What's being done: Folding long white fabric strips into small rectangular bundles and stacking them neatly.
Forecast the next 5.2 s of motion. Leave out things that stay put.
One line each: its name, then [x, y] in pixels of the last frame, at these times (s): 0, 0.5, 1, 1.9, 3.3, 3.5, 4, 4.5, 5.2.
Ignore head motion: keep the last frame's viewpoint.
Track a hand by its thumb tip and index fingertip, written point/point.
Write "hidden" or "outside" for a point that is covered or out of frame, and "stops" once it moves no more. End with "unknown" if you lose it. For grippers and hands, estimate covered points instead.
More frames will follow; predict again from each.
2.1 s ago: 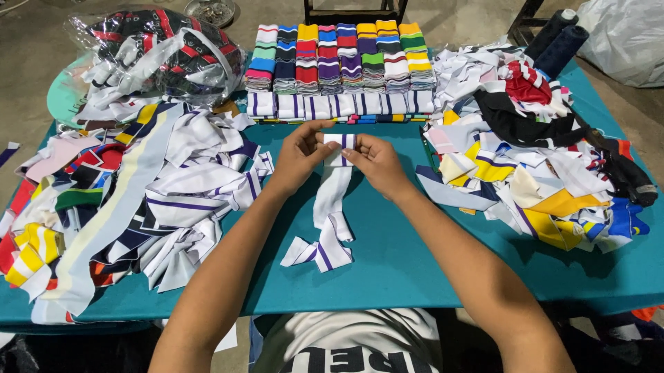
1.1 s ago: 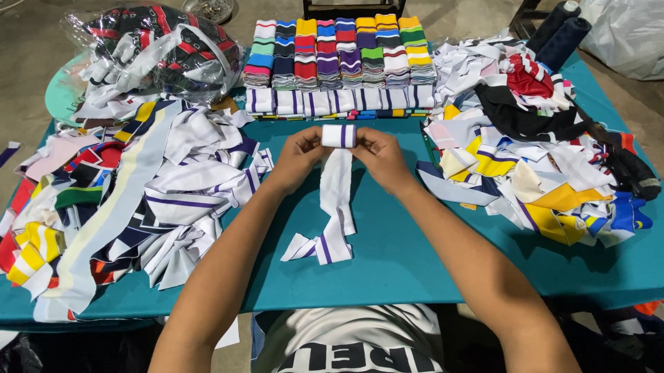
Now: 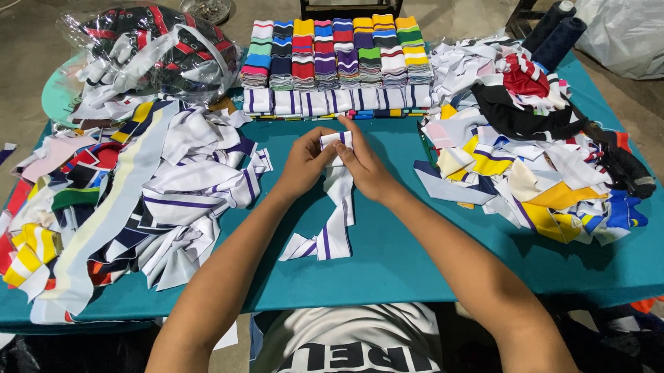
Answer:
white fabric strip with purple stripes: [338, 181] [337, 180] [336, 180] [339, 176] [352, 148] [353, 144] [362, 172] [353, 194] [353, 190]
left hand: [340, 141]/[344, 140] [334, 136]/[336, 143] [329, 130]/[330, 153] [337, 147]/[340, 139] [355, 161]/[354, 150] [346, 159]/[348, 132] [306, 186]/[351, 171] [345, 155]/[342, 146] [330, 140]/[334, 134]
right hand: [339, 144]/[341, 115] [333, 148]/[332, 154] [333, 151]/[328, 154] [341, 143]/[337, 140] [379, 109]/[379, 107] [401, 100]/[403, 97] [411, 104]/[412, 100] [344, 137]/[340, 135] [343, 141]/[340, 133]

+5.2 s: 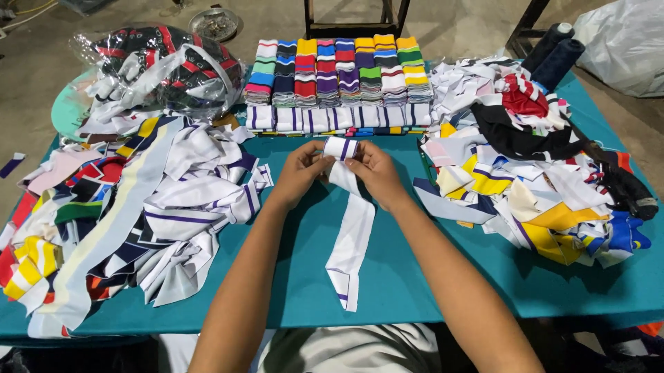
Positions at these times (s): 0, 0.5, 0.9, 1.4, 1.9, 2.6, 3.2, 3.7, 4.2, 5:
white fabric strip with purple stripes: [355, 207] [355, 214] [354, 215] [356, 206] [352, 206] [346, 203] [340, 212] [337, 208] stops
left hand: [333, 157]/[337, 152] [324, 149]/[328, 166] [336, 160]/[337, 159] [349, 162]/[346, 157] [338, 153]/[340, 163] [343, 160]/[342, 156] [336, 153]/[340, 154] [337, 151]/[339, 150] [331, 145]/[331, 155] [341, 149]/[334, 158]
right hand: [346, 159]/[343, 151] [349, 167]/[342, 158] [356, 160]/[343, 156] [348, 156]/[343, 153] [344, 155]/[337, 152] [345, 157]/[339, 150] [357, 159]/[343, 153] [341, 159]/[339, 160] [336, 163]/[329, 165] [338, 163]/[334, 162]

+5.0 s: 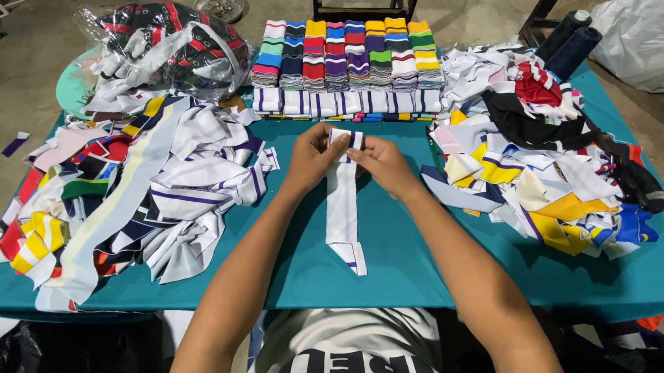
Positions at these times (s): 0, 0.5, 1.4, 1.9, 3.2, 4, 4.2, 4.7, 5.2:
white fabric strip with purple stripes: [341, 193] [346, 186] [347, 182] [346, 181] [345, 169] [352, 156] [348, 155] [350, 159] [348, 150]
left hand: [349, 135]/[341, 144] [357, 151]/[352, 140] [349, 143]/[344, 123] [347, 134]/[349, 142] [337, 145]/[347, 138] [357, 147]/[353, 144] [351, 139]/[350, 138] [338, 135]/[352, 134] [350, 137]/[345, 124]
right hand: [346, 149]/[342, 148] [353, 143]/[348, 136] [359, 140]/[354, 138] [355, 141]/[348, 130] [360, 150]/[350, 139] [360, 136]/[357, 133] [355, 143]/[352, 137] [373, 139]/[359, 134] [363, 133]/[356, 132]

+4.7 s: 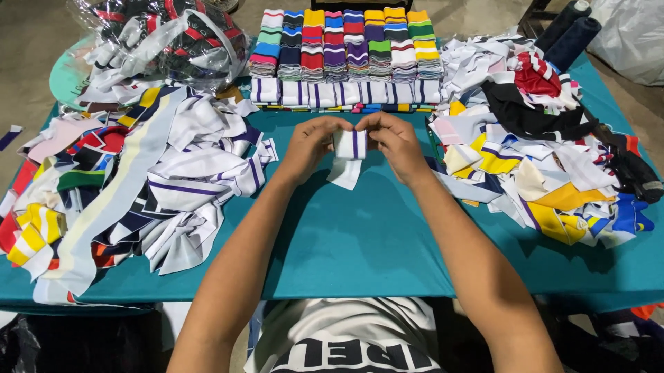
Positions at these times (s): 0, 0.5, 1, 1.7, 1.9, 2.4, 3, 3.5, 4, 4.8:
white fabric strip with purple stripes: [350, 150] [348, 141] [351, 143] [349, 133] [352, 145] [348, 135] [343, 134] [328, 115] [292, 76] [295, 88]
left hand: [337, 126]/[351, 125] [350, 128]/[344, 115] [352, 134]/[350, 128] [348, 139]/[347, 130] [334, 137]/[348, 130] [345, 128]/[344, 127] [341, 127]/[339, 127] [327, 109]/[322, 109] [292, 67]/[283, 77] [300, 81]/[291, 82]
right hand: [372, 130]/[358, 125] [363, 124]/[355, 123] [351, 127]/[344, 122] [355, 134]/[347, 125] [370, 135]/[355, 128] [352, 133]/[351, 125] [345, 142]/[343, 140] [350, 138]/[347, 135] [349, 141]/[343, 144] [347, 144]/[343, 146]

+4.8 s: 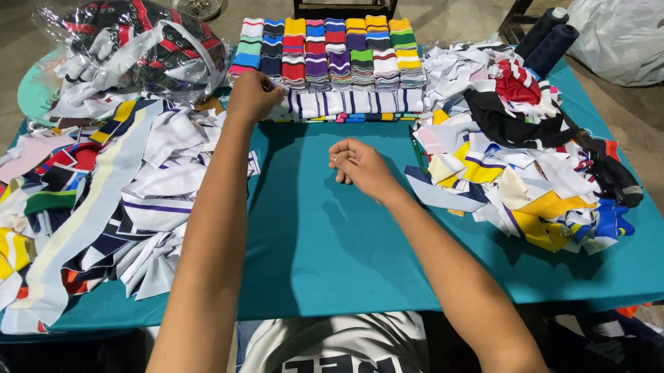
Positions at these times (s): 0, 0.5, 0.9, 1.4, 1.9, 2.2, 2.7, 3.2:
left hand: [285, 90]/[276, 91] [276, 68]/[261, 63] [278, 112]/[285, 101] [285, 118]/[293, 95] [253, 101]/[252, 76] [273, 121]/[266, 98] [293, 128]/[285, 97] [288, 114]/[275, 84]

